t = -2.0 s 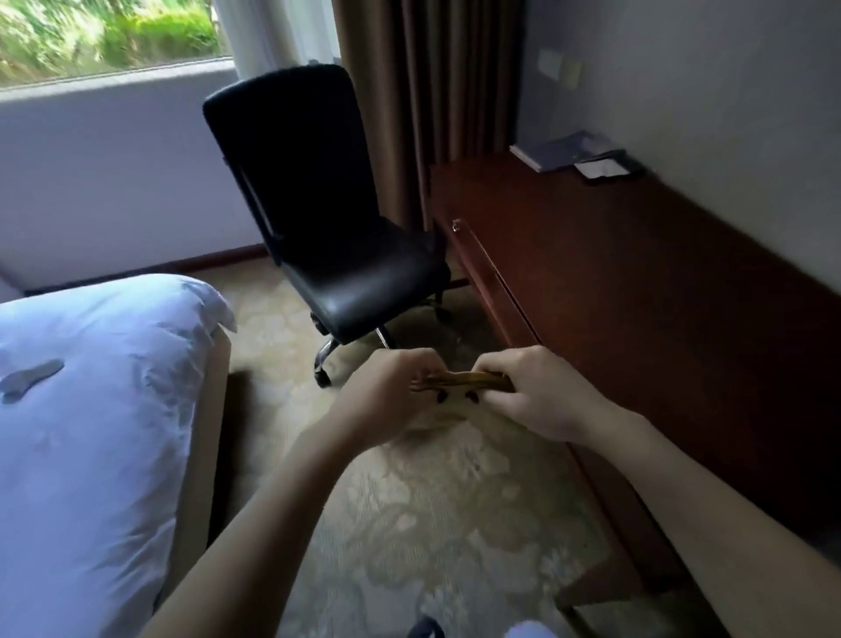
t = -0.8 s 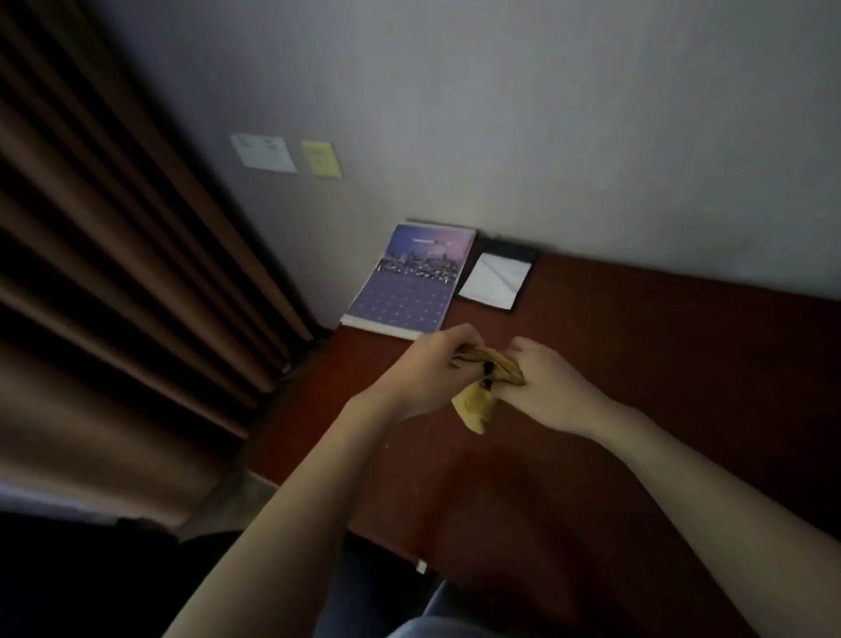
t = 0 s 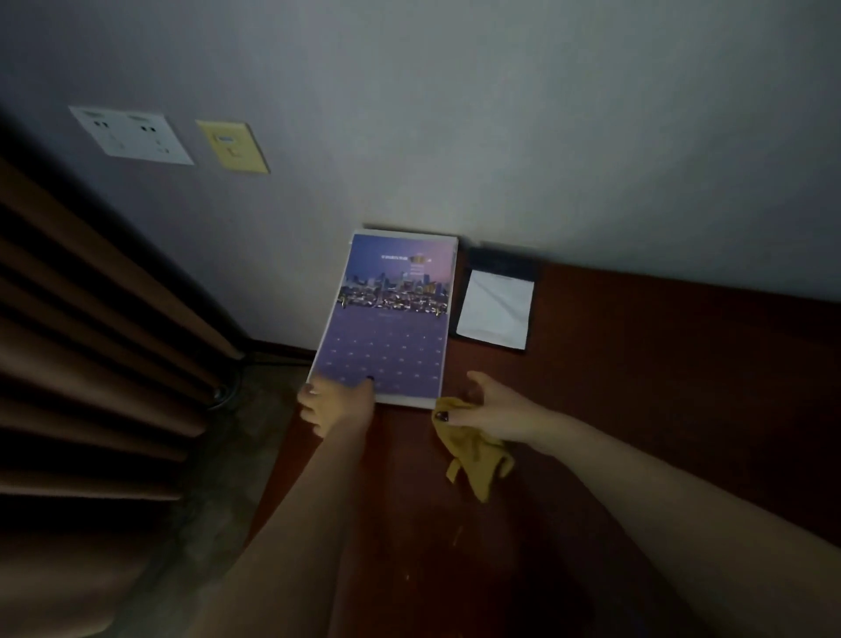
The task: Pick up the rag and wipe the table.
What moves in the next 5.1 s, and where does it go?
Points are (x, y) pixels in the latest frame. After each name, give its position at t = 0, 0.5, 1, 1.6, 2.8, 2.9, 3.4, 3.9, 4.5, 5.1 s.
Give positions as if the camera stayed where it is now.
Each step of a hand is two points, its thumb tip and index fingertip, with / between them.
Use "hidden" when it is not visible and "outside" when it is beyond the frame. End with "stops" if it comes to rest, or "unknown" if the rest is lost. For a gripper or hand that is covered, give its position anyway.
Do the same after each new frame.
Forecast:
yellow cleaning rag: (470, 447) (430, 400) (494, 405) outside (740, 474) (658, 459) (518, 374) (637, 377) outside outside
purple cityscape calendar booklet: (389, 314) (390, 319) (409, 304) outside outside stops
black notepad holder with white paper: (497, 304) (497, 304) (497, 304) (497, 304) (497, 304) (497, 304) (501, 301) (585, 308) outside outside
left hand: (367, 376)/(313, 375) (330, 354)/(297, 367) (335, 386)/(331, 394) outside/(834, 503) (594, 415)/(556, 397) (526, 395)/(487, 378) (469, 328)/(436, 322) (539, 343)/(530, 357) outside outside
right hand: (437, 413)/(465, 368) (414, 367)/(434, 376) (471, 371)/(483, 372) outside (721, 438)/(706, 384) (633, 426)/(628, 372) (511, 348)/(529, 331) (625, 352)/(624, 351) outside outside

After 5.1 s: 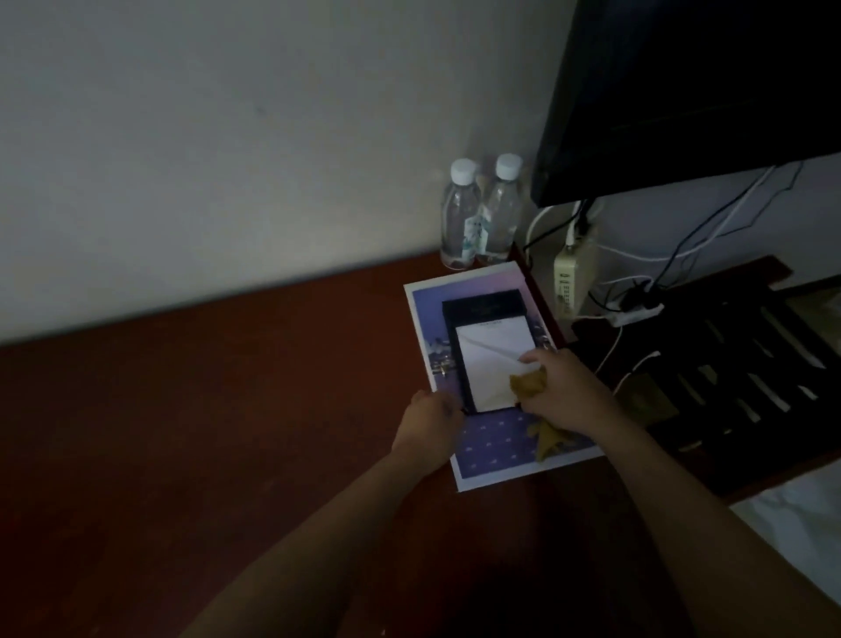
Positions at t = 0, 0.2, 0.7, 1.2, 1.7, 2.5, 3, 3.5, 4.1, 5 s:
yellow cleaning rag: (539, 410) (432, 403) (3, 609) outside outside outside outside outside outside outside
left hand: (453, 408)/(455, 409) (368, 421)/(383, 420) outside outside outside outside outside outside outside outside
right hand: (517, 400)/(517, 356) (419, 402)/(399, 357) outside outside outside outside outside outside outside outside

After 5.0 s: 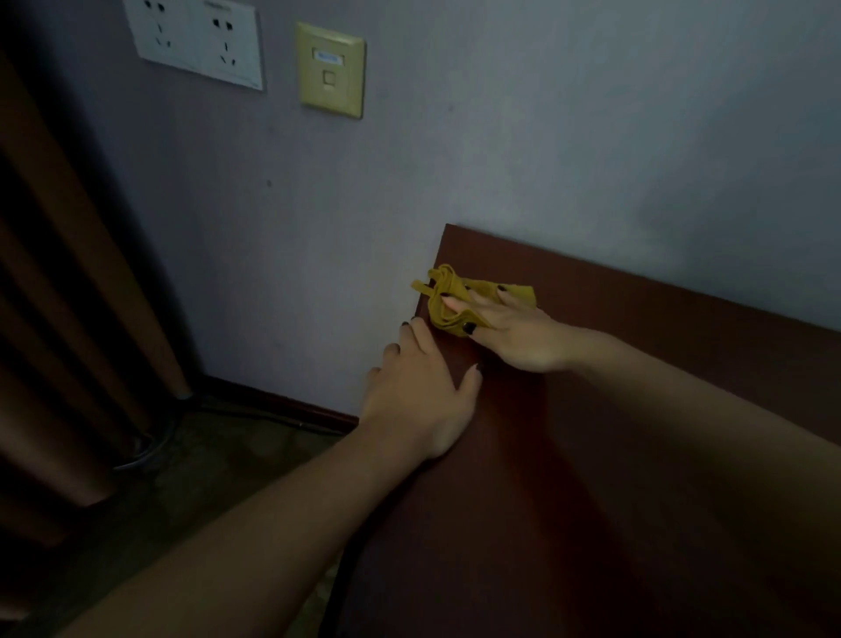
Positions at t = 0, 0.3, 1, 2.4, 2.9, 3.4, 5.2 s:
yellow cleaning rag: (468, 300) (462, 253) (548, 290) (584, 299) (459, 279) (538, 257) (499, 459)
left hand: (479, 356)/(421, 308) (479, 356)/(424, 306) (475, 353)/(422, 307) (487, 358)/(419, 299) (486, 358)/(417, 300) (488, 357)/(425, 301) (479, 577)/(439, 427)
right hand: (460, 323)/(442, 292) (442, 267)/(439, 241) (533, 315)/(530, 281) (575, 324)/(564, 293) (453, 294)/(439, 269) (528, 272)/(527, 248) (521, 488)/(481, 443)

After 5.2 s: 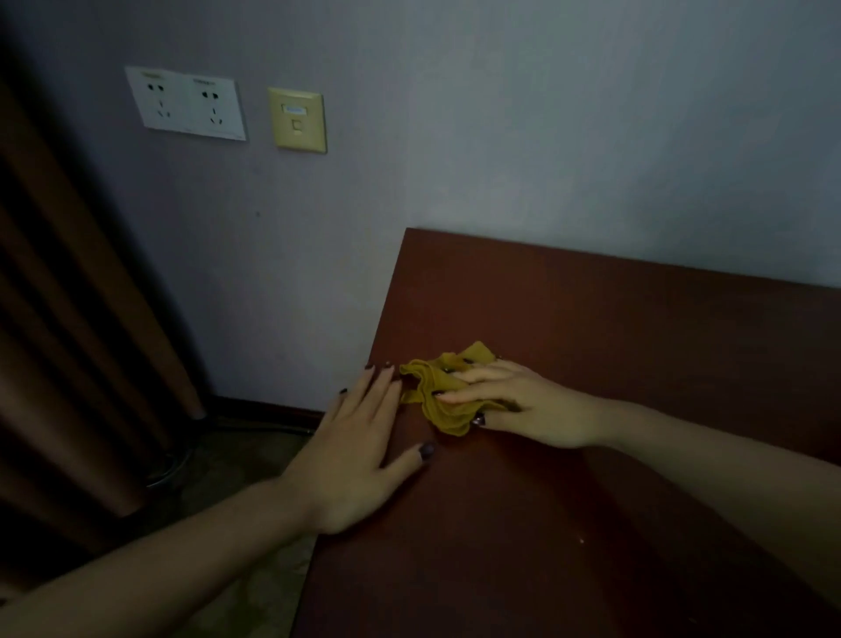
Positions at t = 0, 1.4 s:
yellow cleaning rag: (451, 387) (396, 393)
left hand: (428, 442)/(400, 362) (406, 604)/(351, 434)
right hand: (468, 404)/(437, 379) (407, 422)/(374, 386)

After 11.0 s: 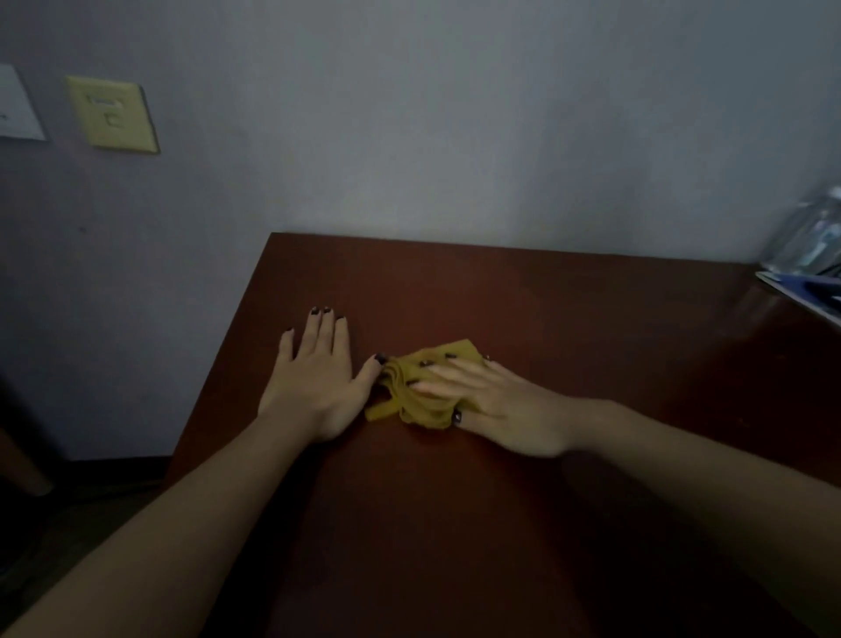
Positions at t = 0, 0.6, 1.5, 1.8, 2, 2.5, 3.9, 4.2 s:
yellow cleaning rag: (430, 381) (443, 269) (418, 312) (418, 262) (417, 260) (405, 346) (407, 298) (413, 316)
left hand: (376, 350)/(338, 309) (380, 351)/(345, 305) (390, 366)/(347, 314) (394, 362)/(348, 310) (396, 362)/(350, 311) (398, 365)/(348, 317) (375, 314)/(353, 285) (380, 320)/(350, 288)
right hand: (449, 400)/(427, 361) (433, 283)/(428, 264) (426, 333)/(405, 309) (410, 275)/(406, 259) (406, 277)/(403, 258) (421, 384)/(389, 354) (415, 333)/(391, 305) (427, 339)/(400, 323)

